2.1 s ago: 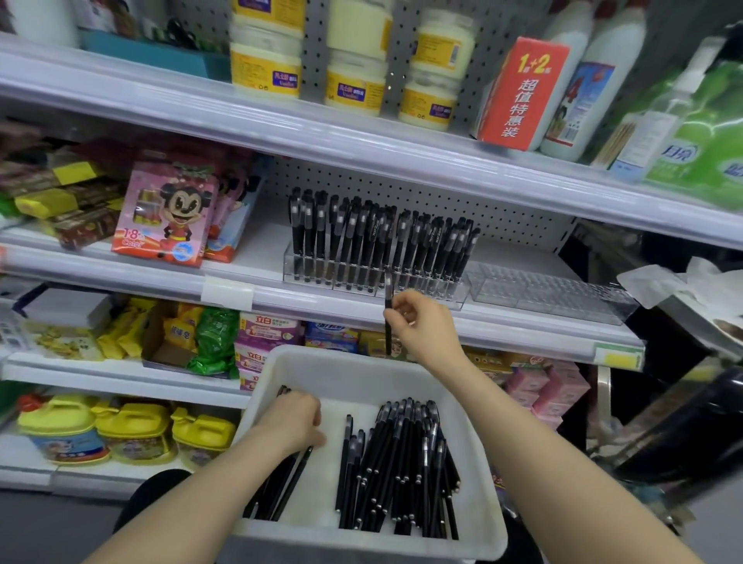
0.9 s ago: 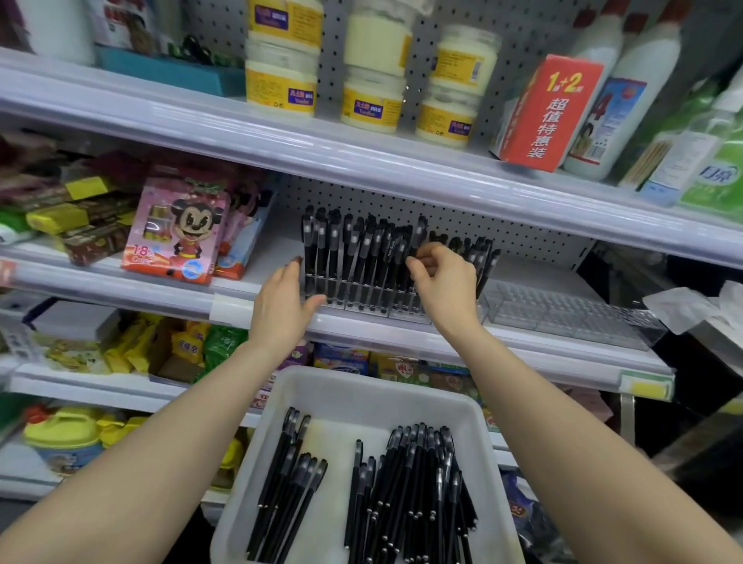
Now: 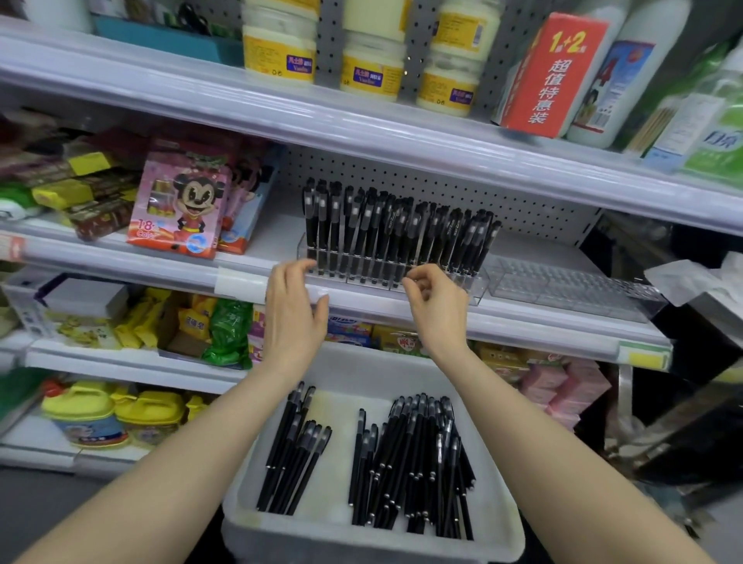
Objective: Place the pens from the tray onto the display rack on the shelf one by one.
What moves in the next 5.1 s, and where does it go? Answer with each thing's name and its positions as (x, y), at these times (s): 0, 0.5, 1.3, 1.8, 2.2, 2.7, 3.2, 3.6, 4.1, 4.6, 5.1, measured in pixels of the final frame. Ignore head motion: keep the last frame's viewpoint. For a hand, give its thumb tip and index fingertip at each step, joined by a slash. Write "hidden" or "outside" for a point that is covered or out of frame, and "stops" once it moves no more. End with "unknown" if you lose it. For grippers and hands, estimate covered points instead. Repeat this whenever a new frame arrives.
black gel pen: hidden hidden (367, 370) (422, 266) (439, 220) (427, 251) hidden hidden hidden hidden hidden
black gel pen: hidden hidden hidden hidden hidden hidden hidden hidden (318, 464) (366, 383) (439, 262)
left hand: (325, 295)/(314, 263) (320, 427)/(324, 417) (370, 332)/(376, 317) (326, 271)/(291, 224) (327, 265)/(306, 245) (327, 264)/(307, 245) (337, 309)/(334, 281) (313, 434)/(319, 418) (327, 403)/(341, 396) (362, 338)/(373, 322) (363, 302)/(383, 261)
right hand: (408, 278)/(409, 278) (377, 364)/(379, 362) (365, 363)/(367, 362) (426, 256)/(428, 257) (442, 216)/(443, 217) (421, 245)/(424, 244) (417, 285)/(417, 274) (376, 363)/(374, 355) (359, 397)/(357, 386) (364, 369)/(366, 374) (442, 249)/(441, 247)

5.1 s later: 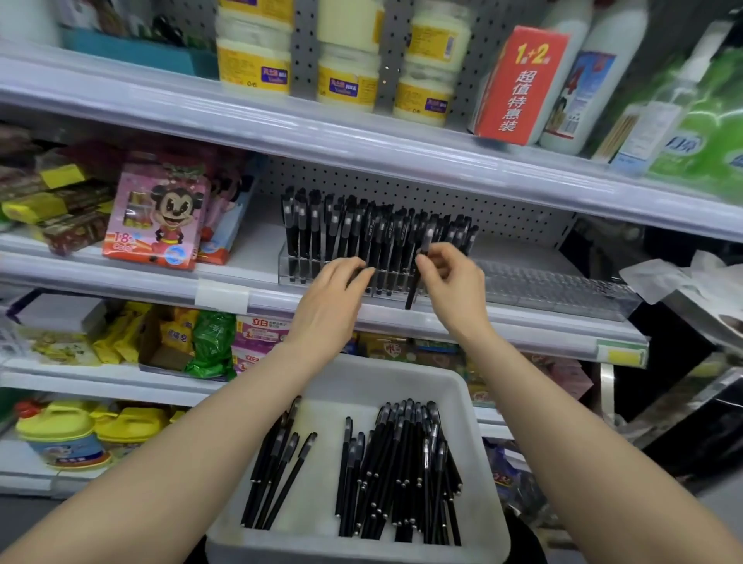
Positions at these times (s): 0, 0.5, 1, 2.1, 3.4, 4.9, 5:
black gel pen: (419, 267) (419, 251) (419, 259) hidden hidden hidden hidden
black gel pen: hidden hidden hidden (346, 392) (436, 244) hidden hidden
left hand: (346, 309)/(364, 268) (339, 313)/(362, 266) (341, 309)/(364, 267) (351, 350)/(348, 346) (329, 318)/(344, 267) (292, 435)/(298, 422) (297, 430)/(305, 422)
right hand: (421, 255)/(421, 253) (416, 241)/(419, 240) (416, 267)/(418, 259) (343, 392)/(346, 391) (429, 249)/(431, 246) (366, 372)/(365, 366) (365, 377)/(365, 370)

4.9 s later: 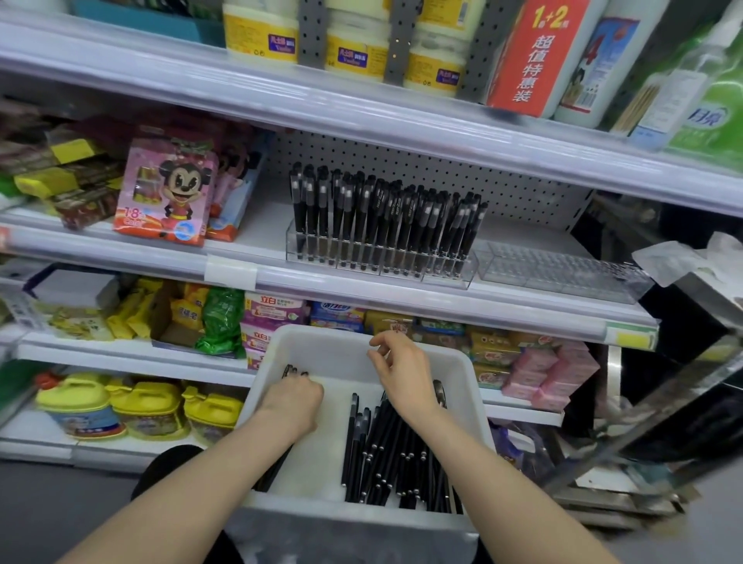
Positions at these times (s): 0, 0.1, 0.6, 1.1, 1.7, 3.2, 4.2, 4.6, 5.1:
black gel pen: hidden hidden (351, 347) (367, 349) (411, 300) (452, 239) hidden hidden hidden
black gel pen: hidden hidden hidden hidden hidden hidden (324, 419) (373, 341) (460, 250)
left hand: (300, 408)/(305, 397) (304, 404)/(312, 397) (359, 312)/(359, 300) (374, 312)/(372, 298) (351, 326)/(354, 310) (356, 297)/(372, 253) (344, 363)/(349, 348) (375, 292)/(380, 282) (356, 293)/(377, 249)
right hand: (372, 350)/(372, 343) (371, 354)/(371, 348) (357, 346)/(357, 335) (368, 340)/(369, 340) (412, 289)/(415, 290) (443, 250)/(446, 244) (367, 374)/(365, 369) (370, 348)/(373, 348) (458, 254)/(456, 252)

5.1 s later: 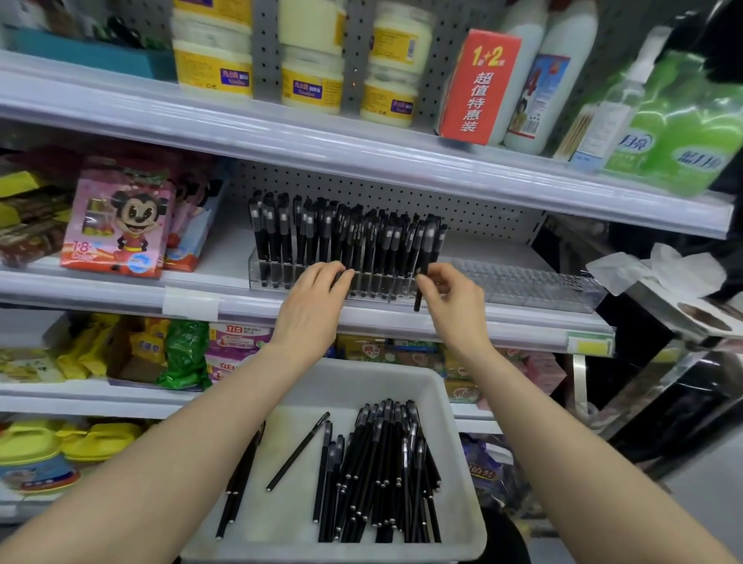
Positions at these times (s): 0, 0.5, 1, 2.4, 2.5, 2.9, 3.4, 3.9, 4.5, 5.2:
black gel pen: (423, 271) (425, 248) (423, 258) (425, 259) (425, 260) hidden hidden hidden hidden hidden
black gel pen: hidden hidden hidden hidden hidden (322, 471) (322, 471) (323, 473) (399, 309) (435, 253)
left hand: (324, 318)/(342, 273) (321, 323)/(342, 275) (320, 321)/(342, 274) (320, 325)/(343, 275) (319, 324)/(342, 274) (321, 323)/(345, 280) (299, 415)/(307, 390) (288, 431)/(296, 411) (325, 308)/(345, 265) (324, 314)/(342, 272)
right hand: (420, 275)/(419, 274) (420, 256)/(421, 257) (418, 263)/(421, 269) (421, 262)/(423, 262) (420, 262)/(422, 262) (406, 291)/(405, 291) (343, 396)/(342, 396) (322, 438)/(338, 435) (406, 287)/(411, 286) (435, 246)/(440, 246)

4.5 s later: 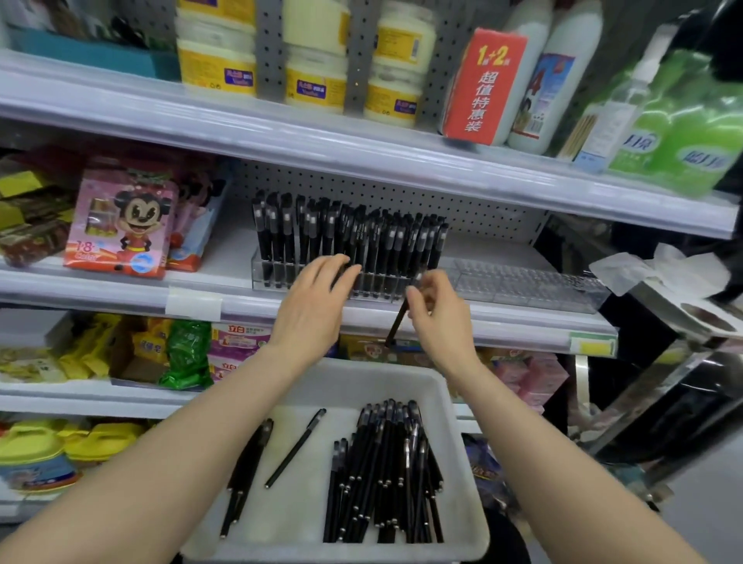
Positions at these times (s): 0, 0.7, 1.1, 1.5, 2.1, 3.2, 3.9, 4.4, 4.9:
black gel pen: (403, 309) (439, 253) (433, 254) hidden hidden hidden hidden hidden hidden
black gel pen: hidden hidden hidden hidden hidden (470, 245) (443, 260) (443, 261) hidden
left hand: (328, 308)/(349, 264) (327, 314)/(346, 272) (328, 314)/(346, 271) (326, 315)/(347, 271) (308, 439)/(314, 408) (346, 307)/(362, 268) (340, 315)/(358, 272) (340, 317)/(360, 272) (324, 337)/(343, 294)
right hand: (410, 287)/(415, 286) (439, 246)/(444, 246) (432, 259)/(434, 261) (383, 338)/(384, 343) (359, 420)/(379, 425) (485, 220)/(487, 230) (445, 254)/(447, 268) (442, 269)/(447, 262) (426, 308)/(427, 300)

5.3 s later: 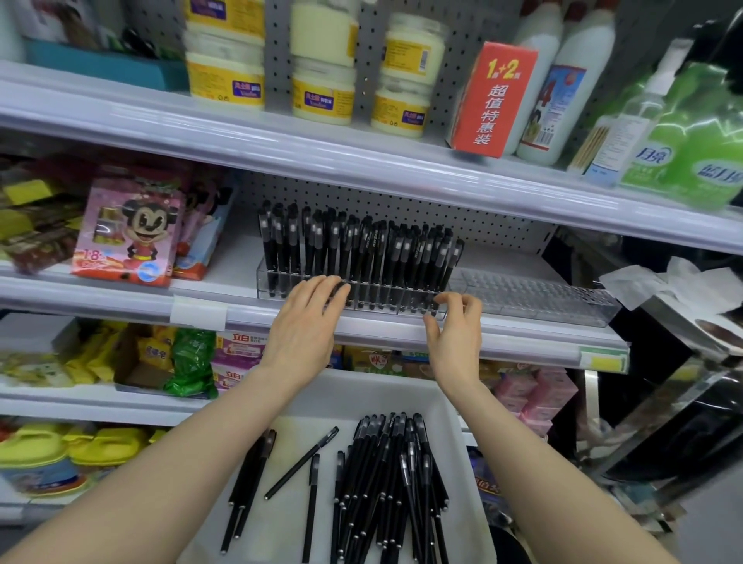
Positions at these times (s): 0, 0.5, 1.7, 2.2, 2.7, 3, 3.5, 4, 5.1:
black gel pen: (302, 463) (302, 463) (302, 463) (302, 463) (302, 463) (302, 463) (302, 463) (314, 453) (358, 387)
clear display rack with pens: (353, 291) (347, 287) (336, 253) stops
empty clear display rack: (534, 298) (534, 298) (533, 294) (531, 298) (446, 293) (384, 286) (365, 291) stops
left hand: (319, 333)/(339, 288) (311, 332)/(330, 284) (395, 289)/(396, 267) (466, 303)/(472, 272) (372, 284)/(382, 259) (295, 285)/(307, 262) (302, 314)/(317, 289) (322, 443)/(314, 431) (336, 466)/(335, 456)
right hand: (431, 316)/(437, 301) (421, 314)/(429, 303) (449, 288)/(444, 272) (518, 311)/(506, 287) (427, 299)/(415, 282) (388, 291)/(379, 276) (379, 310)/(372, 292) (362, 414)/(356, 404) (358, 386)/(358, 375)

